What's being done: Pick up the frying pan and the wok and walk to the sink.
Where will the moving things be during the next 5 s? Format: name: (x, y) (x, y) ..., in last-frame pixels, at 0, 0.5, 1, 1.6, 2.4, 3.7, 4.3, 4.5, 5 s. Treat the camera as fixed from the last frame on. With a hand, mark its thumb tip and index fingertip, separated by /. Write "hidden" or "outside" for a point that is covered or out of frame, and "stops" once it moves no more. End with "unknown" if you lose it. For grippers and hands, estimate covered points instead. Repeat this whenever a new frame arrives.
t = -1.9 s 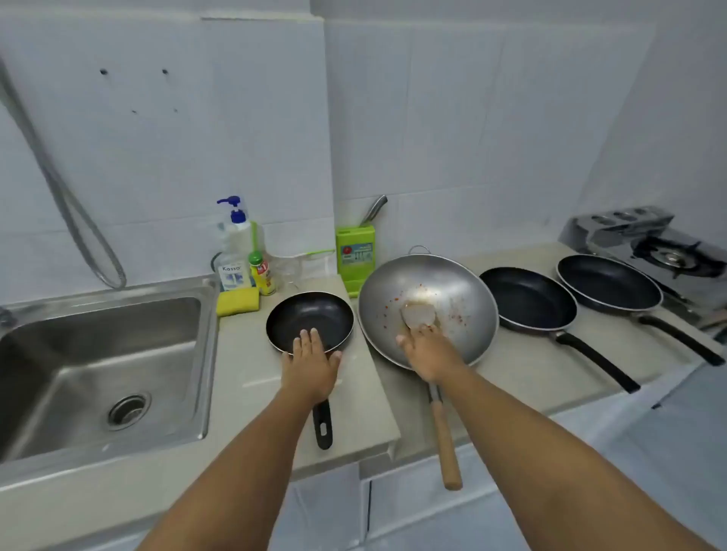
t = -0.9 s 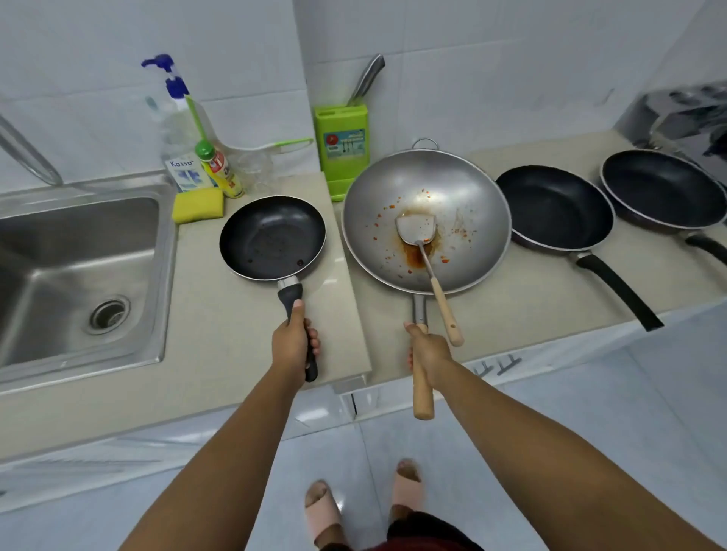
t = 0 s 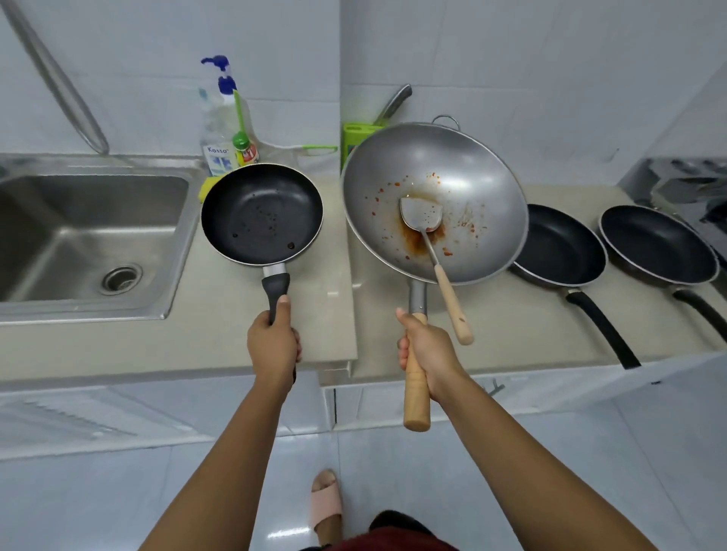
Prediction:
small black frying pan: (262, 215) (90, 317) outside hidden hidden outside outside outside outside
steel wok with spatula: (434, 204) (314, 198) outside outside outside outside outside outside outside
left hand: (281, 299)/(286, 324) (187, 404)/(210, 433) outside outside outside outside outside outside outside
right hand: (398, 311)/(398, 334) (333, 341)/(353, 374) (121, 487)/(161, 500) outside outside outside outside outside outside

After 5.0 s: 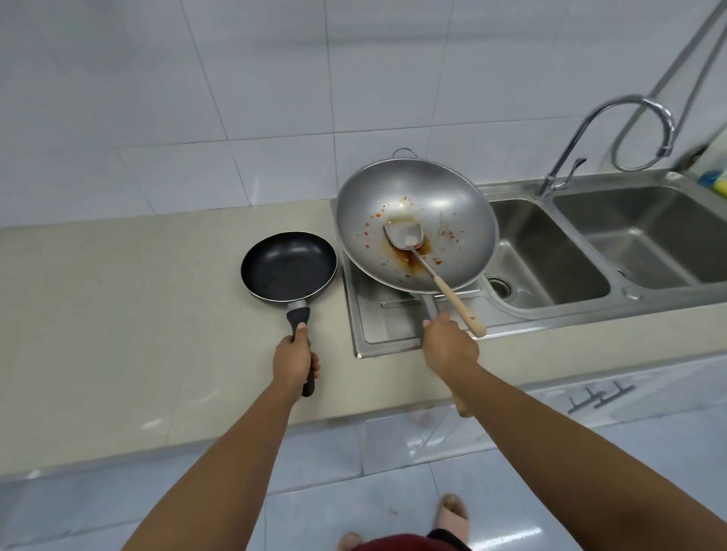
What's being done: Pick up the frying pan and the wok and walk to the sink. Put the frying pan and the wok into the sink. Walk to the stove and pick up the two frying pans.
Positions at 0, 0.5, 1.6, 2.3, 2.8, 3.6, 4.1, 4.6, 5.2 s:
small black frying pan: (289, 268) (294, 267) (339, 268) stops
steel wok with spatula: (417, 226) (414, 225) (437, 219) stops
left hand: (300, 325)/(310, 348) (306, 326)/(314, 348) (465, 286)/(448, 257) (714, 361)/(687, 331) outside outside outside outside outside
right hand: (432, 325)/(444, 319) (433, 329)/(446, 300) (527, 303)/(551, 283) outside outside outside outside outside outside

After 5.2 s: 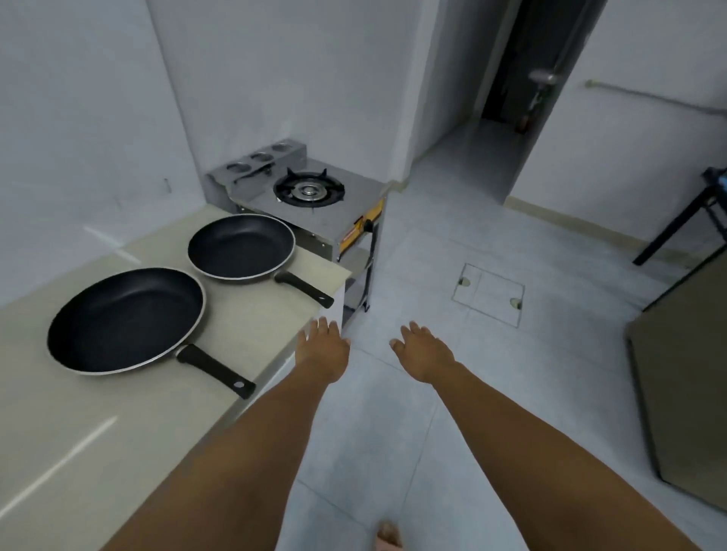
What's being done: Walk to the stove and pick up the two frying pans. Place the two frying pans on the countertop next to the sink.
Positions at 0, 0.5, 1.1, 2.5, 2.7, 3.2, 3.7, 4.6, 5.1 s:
large black frying pan: (127, 320) (127, 320) (141, 308) (126, 379) (101, 451) outside hidden hidden hidden
large black frying pan: (241, 247) (241, 247) (248, 239) (244, 254) (221, 271) (35, 480) hidden hidden hidden
left hand: (343, 336)/(330, 319) (301, 318)/(283, 309) (223, 352)/(198, 352) (235, 402)/(255, 414) (245, 459)/(268, 462) outside unknown
right hand: (395, 339)/(405, 326) (333, 297)/(338, 292) (286, 285)/(293, 294) (301, 304)/(315, 307) (294, 322)/(309, 325) (224, 478)/(252, 465) outside unknown

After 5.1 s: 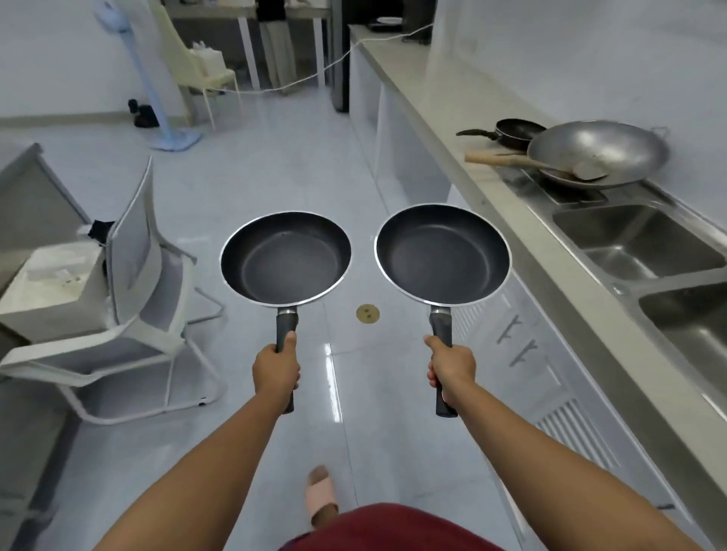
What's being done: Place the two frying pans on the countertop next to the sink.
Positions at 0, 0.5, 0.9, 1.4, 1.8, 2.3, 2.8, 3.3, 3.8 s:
large black frying pan: (286, 258) (299, 150) (329, 101) (350, 70) (385, 58) (430, 64) (448, 63) (451, 66) (452, 68)
large black frying pan: (443, 255) (407, 148) (410, 91) (416, 69) (445, 67) (475, 79) stops
left hand: (288, 333)/(293, 357) (292, 204)/(293, 223) (319, 145)/(320, 161) (335, 105)/(333, 117) (367, 87)/(363, 98) (405, 84)/(398, 94) (422, 81)/(415, 88) (426, 83)/(419, 91) (427, 82)/(421, 90)
right hand: (426, 337)/(431, 357) (387, 211)/(387, 223) (394, 146)/(394, 155) (399, 112)/(397, 120) (421, 105)/(417, 113) (447, 110)/(441, 114) (447, 107)/(439, 110) stops

